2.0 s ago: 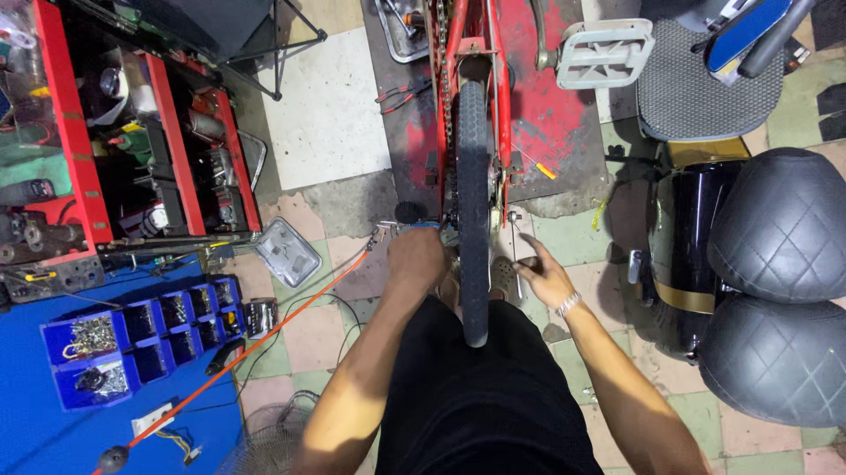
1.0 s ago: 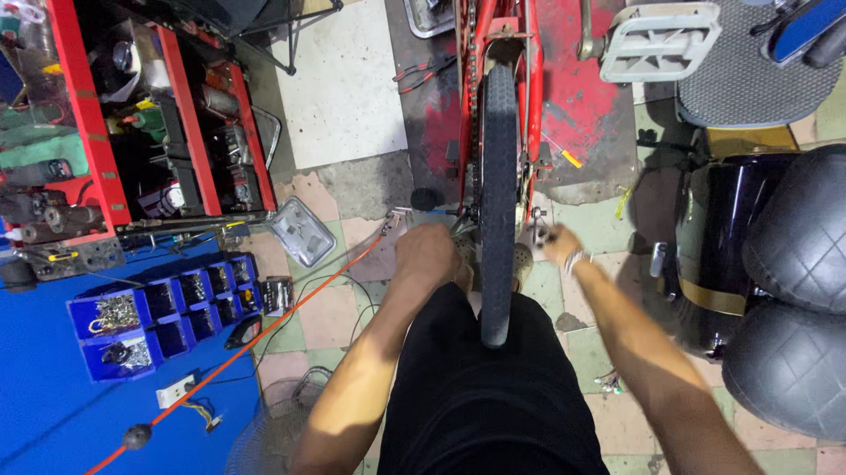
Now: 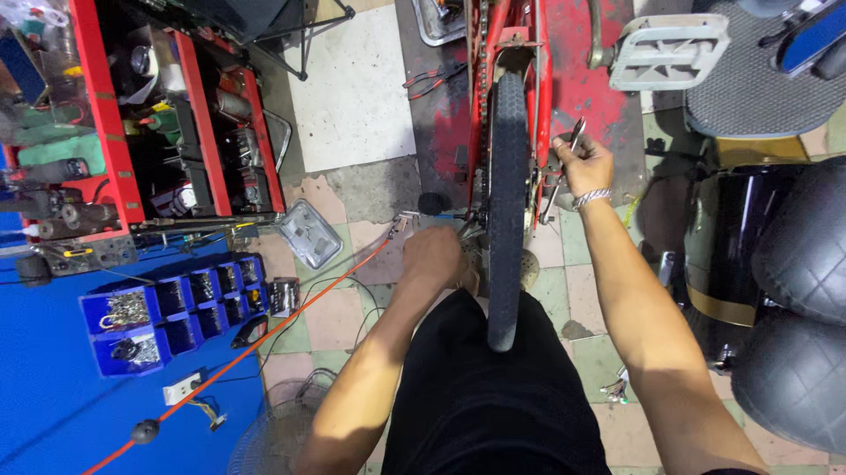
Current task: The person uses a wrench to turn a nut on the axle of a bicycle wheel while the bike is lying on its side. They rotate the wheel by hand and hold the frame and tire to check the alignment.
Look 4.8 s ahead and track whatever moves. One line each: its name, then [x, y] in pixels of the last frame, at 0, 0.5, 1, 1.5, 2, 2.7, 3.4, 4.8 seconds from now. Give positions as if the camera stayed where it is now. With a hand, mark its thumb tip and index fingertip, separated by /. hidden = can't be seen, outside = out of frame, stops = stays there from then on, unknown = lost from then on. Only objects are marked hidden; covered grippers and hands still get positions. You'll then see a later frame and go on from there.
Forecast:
steel combination wrench: [562, 172] [544, 232] [557, 241] [559, 169] [547, 249] [558, 176] [566, 226] [564, 169]
right hand: [556, 143]/[563, 141] [548, 225]/[544, 221] [567, 254]/[563, 231] [563, 148]/[574, 135] [544, 277]/[547, 272] [565, 155]/[568, 144] [572, 241]/[580, 222] [572, 141]/[579, 128]

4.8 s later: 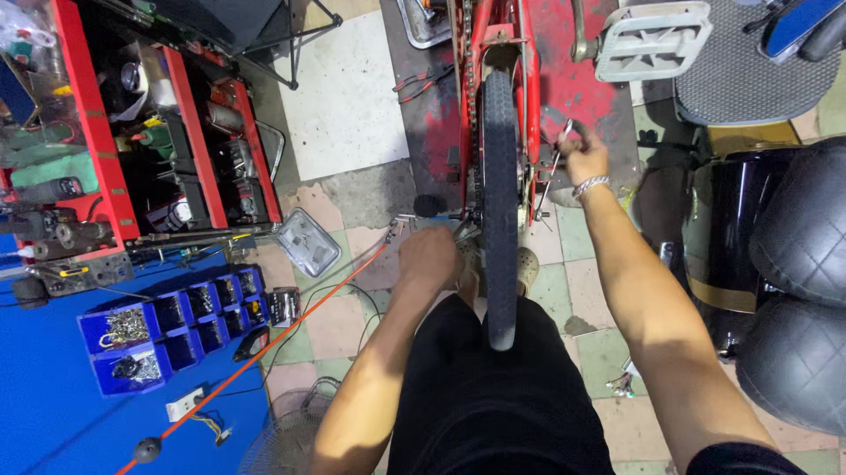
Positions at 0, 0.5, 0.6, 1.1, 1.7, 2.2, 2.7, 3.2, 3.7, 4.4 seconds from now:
red bicycle: [500, 139] [500, 139] [500, 139] [500, 139] [500, 139] [500, 139] [500, 139] [500, 139] [498, 120] [488, 121]
steel combination wrench: [554, 169] [539, 251] [540, 252] [558, 191] [562, 221] [552, 188] [546, 195] [533, 219] [530, 211] [535, 229]
right hand: [561, 141]/[568, 128] [540, 280]/[544, 276] [541, 289]/[544, 283] [575, 167]/[579, 171] [580, 221]/[583, 212] [580, 121]/[569, 133] [549, 170]/[553, 166] [538, 226]/[534, 232] [533, 210]/[528, 233] [531, 252]/[538, 234]

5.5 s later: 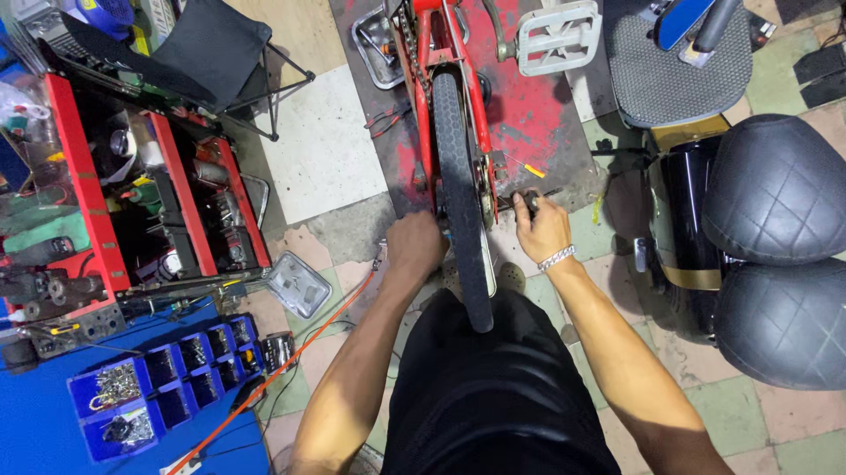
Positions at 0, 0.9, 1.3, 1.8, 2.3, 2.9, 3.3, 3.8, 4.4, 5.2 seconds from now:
steel combination wrench: [522, 202] [516, 200] [527, 196] [500, 223] [500, 220] [498, 214] [503, 219] [501, 236] [503, 237] [503, 229]
left hand: [436, 238]/[429, 236] [436, 240]/[431, 238] [435, 232]/[432, 234] [443, 233]/[433, 238] [443, 236]/[435, 242] [444, 239]/[436, 242] [447, 238]/[436, 243] [438, 238]/[436, 242] [449, 239]/[439, 245] [444, 247]/[438, 250]
right hand: [516, 196]/[519, 197] [521, 195]/[526, 191] [543, 205]/[547, 205] [499, 224]/[504, 225] [495, 222]/[501, 220] [503, 219]/[501, 210] [502, 226]/[505, 213] [503, 257]/[505, 269] [502, 247]/[505, 266] [498, 229]/[500, 233]

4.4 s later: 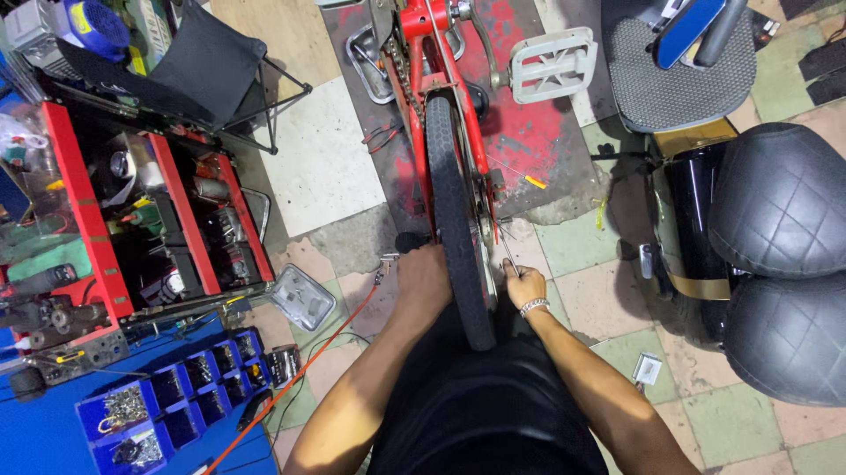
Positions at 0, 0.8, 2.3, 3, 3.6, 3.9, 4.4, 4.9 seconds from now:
red bicycle: [448, 158] [448, 158] [453, 161] [457, 164] [458, 160] [461, 159] [463, 188] [431, 238]
steel combination wrench: [508, 251] [507, 243] [505, 265] [514, 248] [515, 239] [516, 238] [533, 271] [561, 328]
left hand: [454, 260]/[445, 266] [450, 268]/[443, 271] [450, 280]/[444, 272] [456, 278]/[445, 275] [465, 271]/[451, 268] [462, 271]/[452, 267] [469, 270]/[468, 269] [426, 303]/[425, 303]
right hand: [507, 261]/[510, 280] [503, 243]/[504, 246] [511, 271]/[501, 290] [518, 247]/[511, 265] [514, 243]/[511, 271] [517, 242]/[515, 277] [542, 276]/[531, 292] [520, 346]/[541, 331]

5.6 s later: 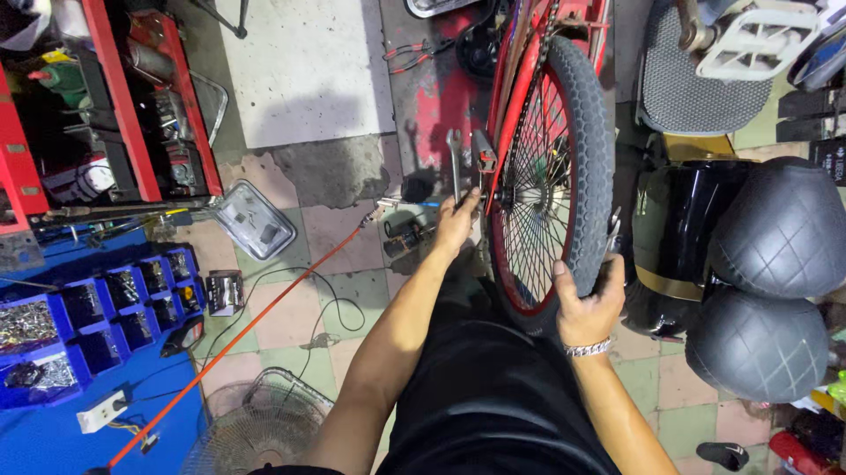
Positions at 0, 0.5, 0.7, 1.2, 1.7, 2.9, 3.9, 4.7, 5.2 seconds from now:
red bicycle: [551, 121] [545, 119] [546, 118] [547, 118] [547, 116] [526, 113] [528, 97] stops
steel combination wrench: [612, 235] [607, 223] [610, 224] [611, 223] [611, 220] hidden [605, 208] [589, 214] [597, 204]
silver open-ended wrench: [456, 169] [444, 172] [447, 169] [450, 171] [449, 178] [441, 186] [432, 159] [440, 123] [440, 123]
left hand: [476, 193]/[477, 206] [465, 196]/[461, 204] [466, 199]/[466, 198] [478, 205]/[470, 198] [477, 210]/[472, 199] [468, 197]/[468, 202] [447, 173]/[443, 181] [459, 196]/[460, 193] [463, 185]/[473, 191]
right hand: [560, 264]/[585, 258] [556, 261]/[581, 254] [558, 260]/[582, 252] [558, 257]/[581, 248] [558, 253]/[581, 246] [541, 248]/[584, 228] [543, 254]/[571, 226] [529, 254]/[562, 230] [536, 249]/[560, 230]

